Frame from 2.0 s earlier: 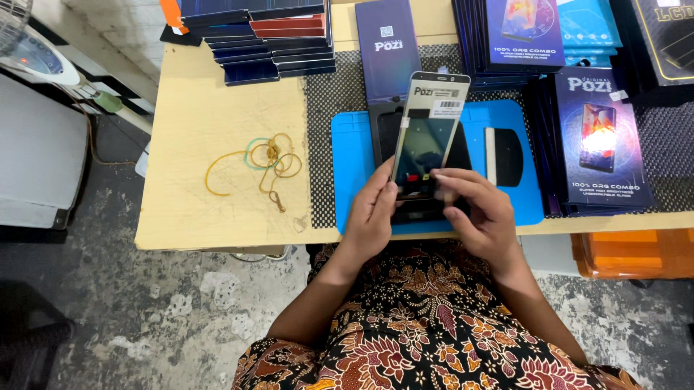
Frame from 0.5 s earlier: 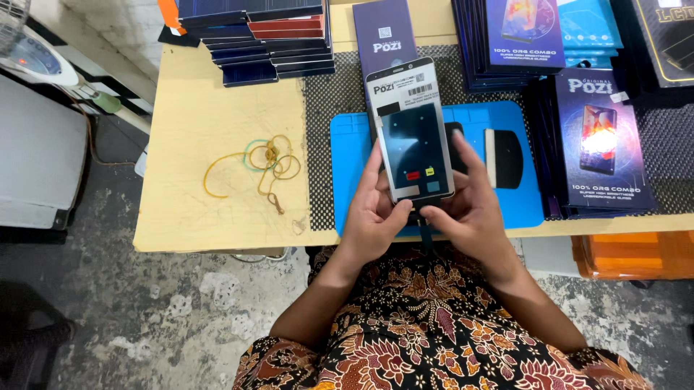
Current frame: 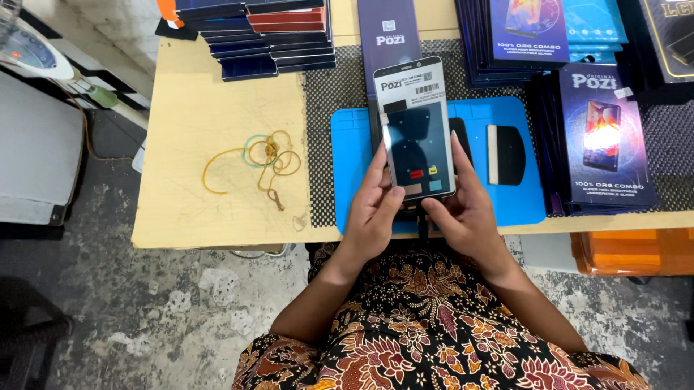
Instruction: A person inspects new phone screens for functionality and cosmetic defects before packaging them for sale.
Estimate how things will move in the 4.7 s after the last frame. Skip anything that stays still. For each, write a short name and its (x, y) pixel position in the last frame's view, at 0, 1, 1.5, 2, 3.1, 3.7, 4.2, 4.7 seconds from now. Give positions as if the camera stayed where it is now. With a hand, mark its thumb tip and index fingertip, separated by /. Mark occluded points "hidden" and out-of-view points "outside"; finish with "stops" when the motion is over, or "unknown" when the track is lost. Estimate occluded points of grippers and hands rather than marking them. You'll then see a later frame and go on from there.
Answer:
white-framed phone screen with flex cable: (415, 130) (419, 127) (414, 126) (413, 126) (379, 115) (384, 116) (394, 119) (396, 120)
left hand: (396, 188)/(383, 141) (403, 191)/(387, 145) (401, 184)/(384, 137) (394, 189)/(380, 143) (379, 173)/(353, 132) (381, 173)/(356, 131) (386, 177)/(367, 134) (386, 175)/(367, 130)
right hand: (428, 201)/(459, 138) (409, 199)/(457, 127) (424, 193)/(449, 131) (435, 196)/(452, 136) (409, 234)/(409, 200) (416, 254)/(416, 233) (421, 240)/(430, 217) (416, 241)/(423, 235)

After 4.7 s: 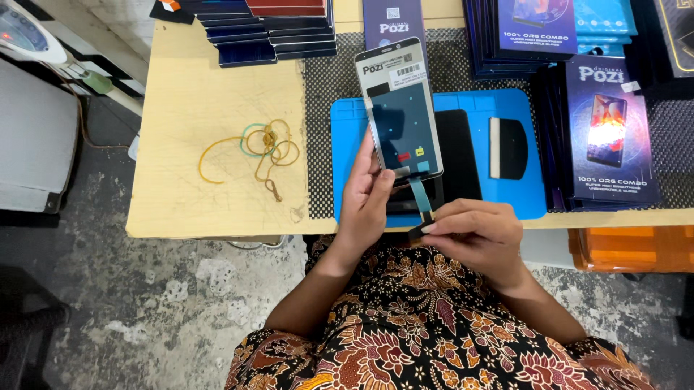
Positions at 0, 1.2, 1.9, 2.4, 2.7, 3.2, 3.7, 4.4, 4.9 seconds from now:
white-framed phone screen with flex cable: (399, 112) (400, 136) (400, 138) (398, 141) (404, 145) (407, 149) (420, 153) (417, 154) (435, 146)
left hand: (387, 168)/(368, 122) (403, 217)/(368, 136) (413, 209)/(369, 135) (419, 222)/(372, 150) (421, 225)/(378, 158) (423, 222)/(379, 160) (421, 213)/(404, 175) (421, 213)/(403, 173) (424, 211)/(420, 170)
right hand: (417, 236)/(424, 230) (412, 229)/(422, 195) (411, 218)/(426, 196) (468, 228)/(456, 184) (443, 189)/(433, 178) (430, 193)/(425, 191) (421, 198)/(431, 194) (415, 205)/(421, 201) (424, 203)/(437, 203)

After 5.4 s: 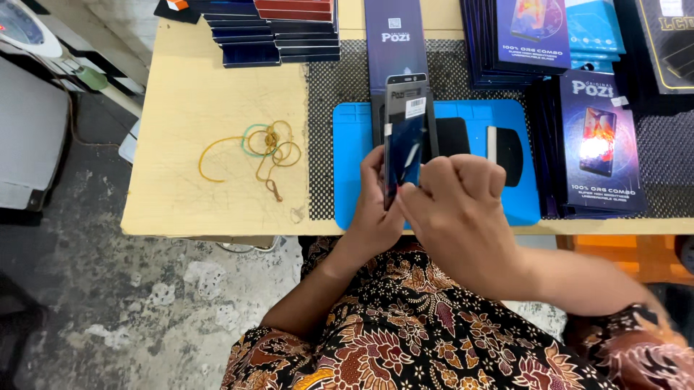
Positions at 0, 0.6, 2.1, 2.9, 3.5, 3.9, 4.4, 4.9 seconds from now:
white-framed phone screen with flex cable: (404, 139) (399, 138) (412, 134) (391, 128) (391, 124) (397, 126) (418, 147) (404, 150)
left hand: (409, 187)/(393, 147) (403, 189)/(384, 145) (401, 178)/(394, 137) (389, 177)/(376, 133) (396, 177)/(372, 128) (397, 179)/(384, 129) (397, 202)/(404, 146) (389, 205)/(410, 154)
right hand: (431, 186)/(430, 217) (412, 185)/(422, 184) (415, 174)/(434, 148) (394, 205)/(432, 125) (401, 194)/(430, 132) (415, 198)/(430, 151) (427, 235)/(413, 217) (407, 241)/(388, 224)

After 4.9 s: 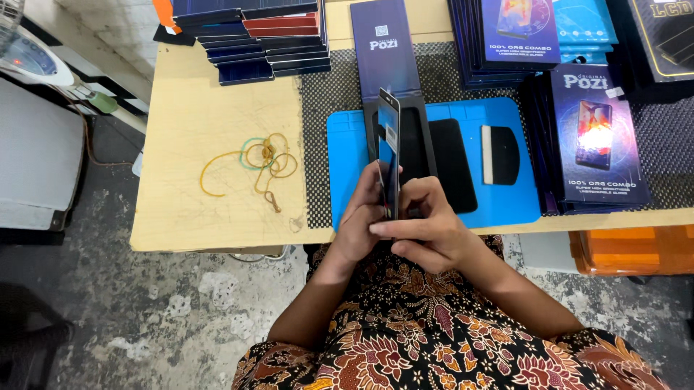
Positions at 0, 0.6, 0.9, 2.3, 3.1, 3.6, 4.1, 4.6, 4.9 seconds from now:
white-framed phone screen with flex cable: (389, 157) (409, 181) (423, 201) (417, 157) (419, 169) (431, 171) (431, 179) (418, 185) (424, 193)
left hand: (381, 212)/(398, 160) (391, 229)/(410, 173) (392, 237)/(415, 181) (393, 208)/(393, 148) (442, 231)/(408, 154) (441, 234)/(442, 181) (443, 252)/(454, 242) (438, 247)/(453, 240) (433, 231)/(434, 205)
right hand: (395, 248)/(376, 232) (406, 235)/(435, 178) (432, 231)/(463, 146) (450, 162)/(464, 118) (436, 184)/(434, 135) (442, 182)/(435, 131) (440, 186)/(432, 131) (439, 198)/(422, 144) (439, 206)/(419, 150)

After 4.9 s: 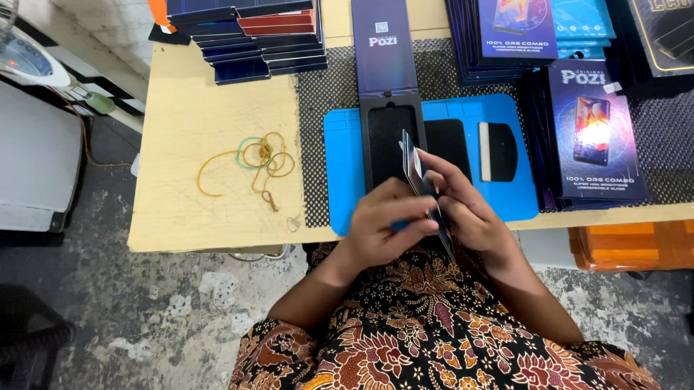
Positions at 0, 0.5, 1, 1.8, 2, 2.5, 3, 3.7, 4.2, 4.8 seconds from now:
white-framed phone screen with flex cable: (423, 190) (428, 195) (429, 197) (435, 179) (440, 167) (399, 138) (438, 127) (395, 141) (387, 151) (386, 154)
left hand: (432, 227)/(434, 201) (421, 199)/(415, 152) (418, 189)/(426, 163) (433, 209)/(438, 195) (435, 215)/(408, 165) (417, 198)/(384, 152) (427, 195)/(427, 159) (367, 175)/(370, 138) (364, 181)/(370, 152) (373, 186)/(380, 168)
right hand: (439, 202)/(417, 147) (445, 209)/(425, 157) (439, 208)/(421, 149) (451, 193)/(449, 137) (458, 185)/(475, 130) (430, 223)/(431, 170) (450, 165)/(446, 129) (411, 172)/(433, 112) (400, 177)/(400, 141) (398, 180)/(395, 151)

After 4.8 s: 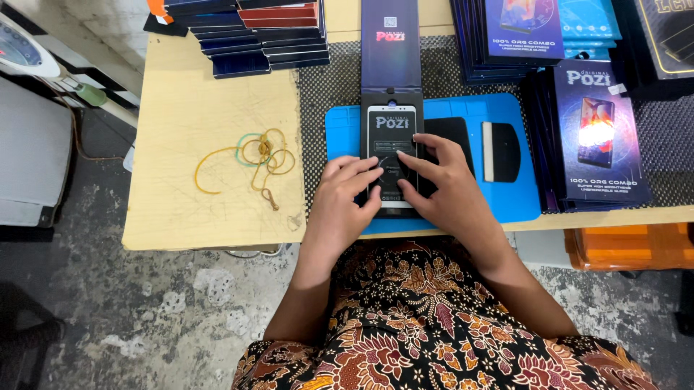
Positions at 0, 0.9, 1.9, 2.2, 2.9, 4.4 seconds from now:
white-framed phone screen with flex cable: (391, 156) (394, 159) (403, 211) (403, 211) (403, 211) hidden
purple Pozi flip-lid box with green sticker: (391, 99) (391, 99) (391, 99) (391, 99) (385, 107) (397, 159)
black foam pad: (450, 130) (445, 156) (384, 154) (381, 155) (393, 163) hidden
left hand: (376, 187)/(384, 170) (413, 221)/(399, 172) (394, 189)/(396, 165) (397, 204)/(393, 163) (402, 202)/(402, 164) (378, 228)/(374, 184)
right hand: (402, 182)/(399, 153) (458, 198)/(453, 188) (406, 201)/(397, 188) (408, 203)/(400, 186) (409, 114)/(415, 69) (428, 222)/(426, 183)

